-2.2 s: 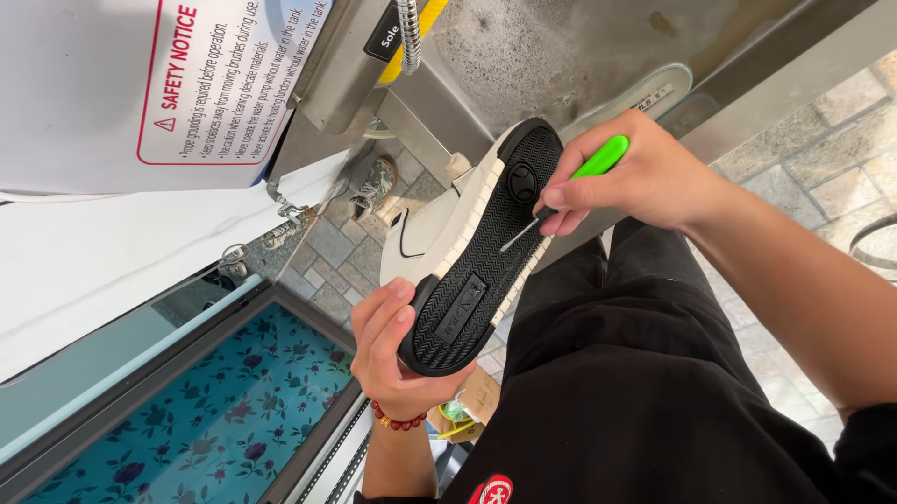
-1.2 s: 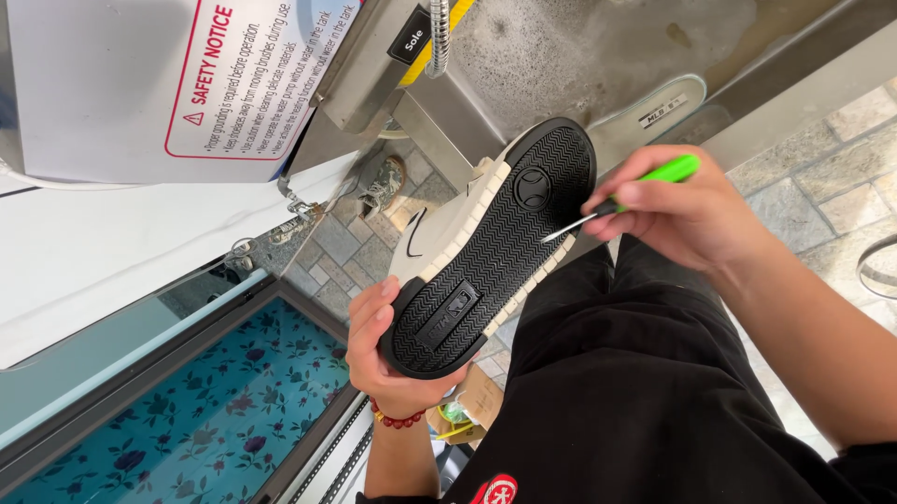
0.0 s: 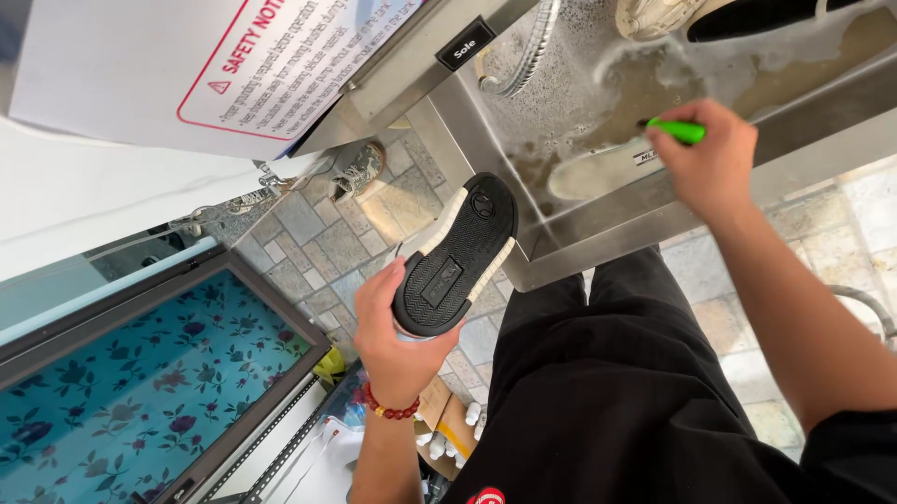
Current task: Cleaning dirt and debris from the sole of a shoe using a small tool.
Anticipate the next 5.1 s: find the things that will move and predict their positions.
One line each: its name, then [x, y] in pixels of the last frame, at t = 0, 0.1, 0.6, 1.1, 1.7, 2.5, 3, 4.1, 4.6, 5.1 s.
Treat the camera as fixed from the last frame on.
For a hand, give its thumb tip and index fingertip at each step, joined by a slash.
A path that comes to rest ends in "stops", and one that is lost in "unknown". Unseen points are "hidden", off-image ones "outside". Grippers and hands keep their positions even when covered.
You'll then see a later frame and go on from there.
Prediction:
white sneaker with black sole: [454, 255] [463, 253] [478, 255] [479, 258] [477, 256] [470, 268] [475, 266] [541, 224] [568, 184] [515, 206]
green-handled screwdriver: [667, 129] [648, 160] [574, 246] [560, 258] [558, 263] [577, 254] [543, 272] [645, 199] [656, 150] [624, 166]
left hand: [459, 311]/[403, 268] [466, 307]/[414, 262] [476, 314]/[425, 256] [474, 323]/[422, 262] [473, 322]/[421, 258] [463, 334]/[412, 271] [470, 336]/[422, 275] [531, 330]/[441, 293] [621, 314]/[547, 292] [441, 198]/[442, 103]
right hand: [660, 130]/[674, 124] [632, 159]/[646, 152] [577, 248]/[578, 236] [559, 263]/[560, 255] [562, 266]/[558, 256] [578, 260]/[589, 250] [541, 269]/[547, 266] [628, 229]/[619, 194] [545, 243]/[659, 122] [563, 311]/[604, 175]

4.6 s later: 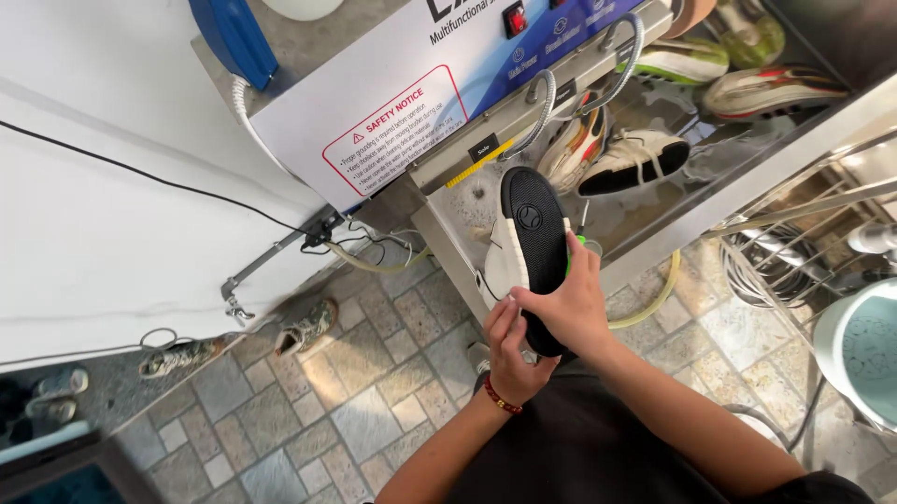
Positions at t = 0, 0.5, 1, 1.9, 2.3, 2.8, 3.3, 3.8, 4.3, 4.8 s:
white sneaker with black sole: [533, 255] [511, 252] [555, 259] [604, 261] [618, 251] [636, 251] [620, 249] [619, 249] [599, 248] [619, 248]
green-handled screwdriver: [577, 241] [568, 233] [795, 225] [802, 258] [787, 247] [785, 263] [784, 261] [782, 249] [774, 233] [763, 228]
left hand: [562, 345]/[521, 317] [473, 239]/[472, 199] [465, 273]/[468, 230] [529, 319]/[496, 247] [571, 321]/[492, 249] [623, 337]/[520, 267] [578, 324]/[510, 256] [564, 325]/[502, 260] [535, 300]/[509, 258] [567, 315]/[499, 250]
right hand: [518, 291]/[577, 230] [533, 325]/[560, 235] [798, 235]/[788, 212] [782, 254]/[788, 233] [768, 243]/[773, 225] [753, 260]/[771, 234] [756, 261]/[779, 242] [754, 250]/[773, 231] [749, 235]/[772, 214] [743, 235]/[757, 213]

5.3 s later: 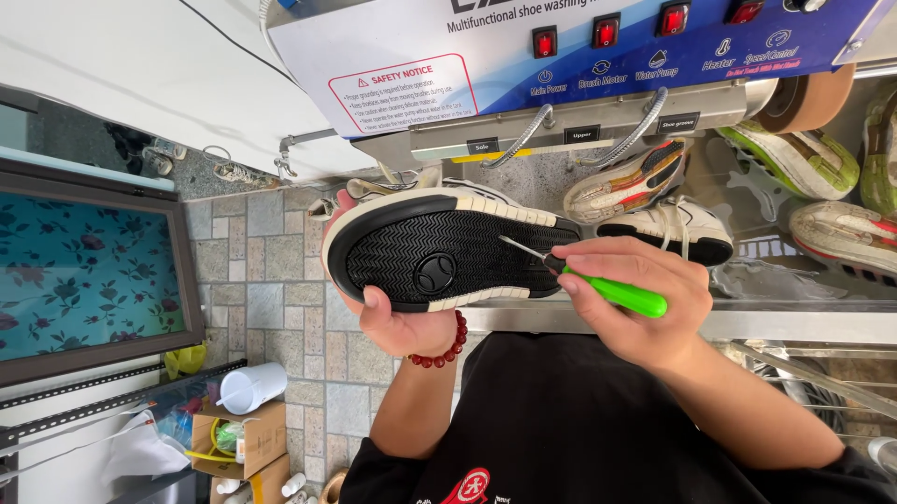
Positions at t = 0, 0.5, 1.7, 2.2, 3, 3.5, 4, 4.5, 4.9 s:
green-handled screwdriver: [582, 274] [574, 267] [565, 284] [580, 266] [571, 278] [562, 288] [573, 279] [582, 265] [583, 246]
right hand: [567, 275]/[575, 257] [550, 260]/[562, 250] [551, 279]/[564, 268] [557, 260]/[570, 245] [548, 276]/[563, 265] [544, 286]/[559, 273] [558, 277]/[568, 266] [569, 270]/[573, 253] [583, 253]/[575, 234]

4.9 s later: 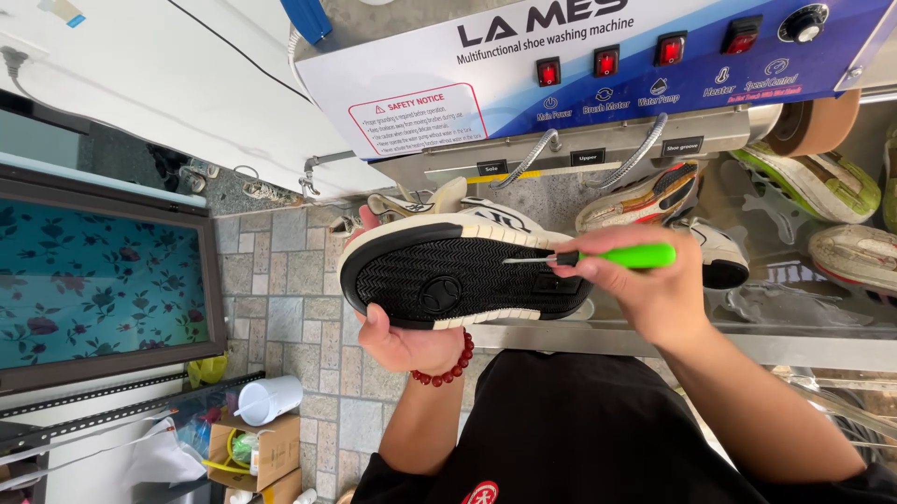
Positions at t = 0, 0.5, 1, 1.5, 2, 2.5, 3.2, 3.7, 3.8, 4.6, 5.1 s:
white sneaker with black sole: [462, 266] [464, 253] [497, 260] [480, 260] [486, 260] [481, 260] [488, 274] [485, 273] [486, 274] [475, 264] [453, 256]
green-handled screwdriver: [589, 258] [612, 265] [638, 220] [584, 278] [587, 298] [589, 268] [594, 253] [595, 258] [595, 258] [558, 242] [572, 231]
left hand: [371, 304]/[364, 225] [371, 284]/[369, 222] [390, 279]/[389, 226] [368, 274]/[375, 215] [376, 285]/[373, 216] [384, 278]/[384, 213] [370, 272]/[380, 212] [368, 269]/[378, 208] [368, 269]/[379, 208] [407, 266]/[409, 207] [349, 264]/[352, 205]
right hand: [588, 265]/[581, 246] [586, 267]/[595, 250] [653, 215]/[648, 205] [570, 279]/[580, 262] [562, 291]/[582, 273] [562, 278]/[566, 262] [577, 270]/[577, 248] [585, 263]/[589, 251] [580, 267]/[585, 252] [544, 265]/[534, 249] [549, 238]/[553, 222]

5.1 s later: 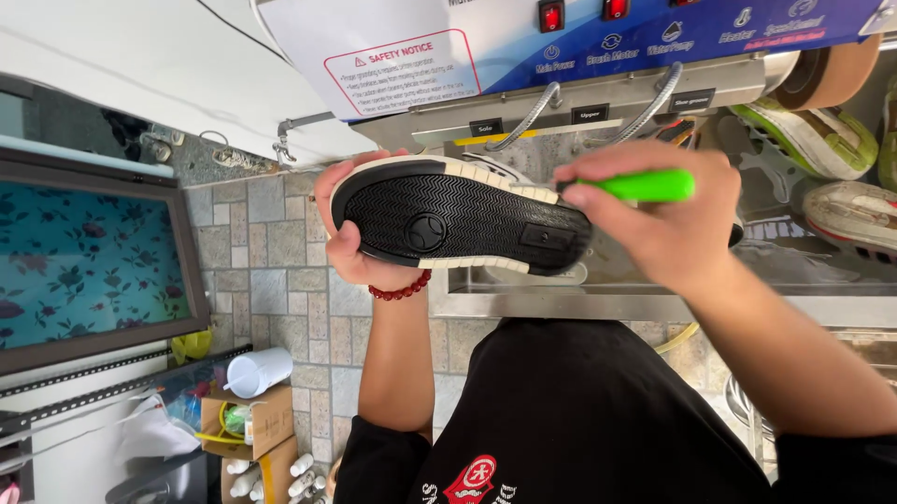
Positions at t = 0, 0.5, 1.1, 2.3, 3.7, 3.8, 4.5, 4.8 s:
white sneaker with black sole: [460, 216] [471, 230] [476, 223] [477, 229] [489, 225] [486, 222] stops
green-handled screwdriver: [596, 185] [601, 267] [576, 270] [584, 284] [600, 283] [587, 287] [600, 291] [612, 287]
left hand: [348, 225]/[348, 161] [342, 236]/[355, 171] [353, 240]/[362, 171] [346, 267]/[344, 196] [357, 264]/[356, 191] [371, 264]/[363, 193] [353, 263]/[349, 219] [337, 247]/[343, 179]
right hand: [569, 193]/[575, 175] [574, 267]/[587, 248] [546, 270]/[557, 248] [541, 283]/[576, 259] [558, 281]/[586, 263] [549, 273]/[579, 255] [573, 286]/[596, 268] [581, 281]/[614, 263]

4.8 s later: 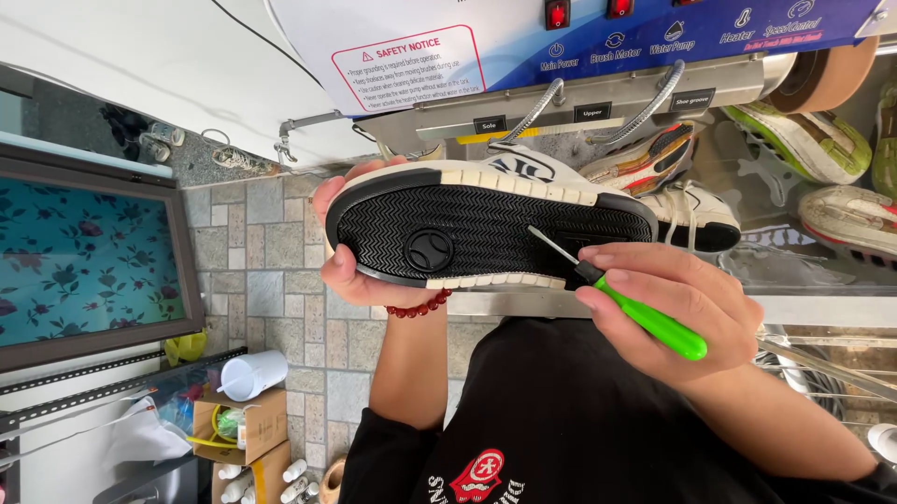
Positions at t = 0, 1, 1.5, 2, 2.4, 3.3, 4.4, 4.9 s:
white sneaker with black sole: [489, 221] [478, 230] [484, 231] [484, 229] [478, 226] [484, 229] [493, 231] [499, 244]
green-handled screwdriver: [614, 290] [611, 287] [615, 294] [618, 288] [595, 295] [605, 290] [769, 266] [641, 277]
left hand: [335, 252]/[342, 182] [347, 289]/[337, 215] [345, 285]/[336, 214] [343, 278]/[336, 204] [353, 280]/[342, 204] [339, 270]/[340, 201] [368, 248]/[379, 180] [484, 246]/[466, 201]
right hand: [582, 284]/[615, 265] [574, 281]/[604, 265] [585, 286]/[614, 268] [587, 277]/[615, 262] [555, 288]/[589, 270] [568, 288]/[600, 267] [750, 243]/[763, 241] [624, 269]/[627, 256]

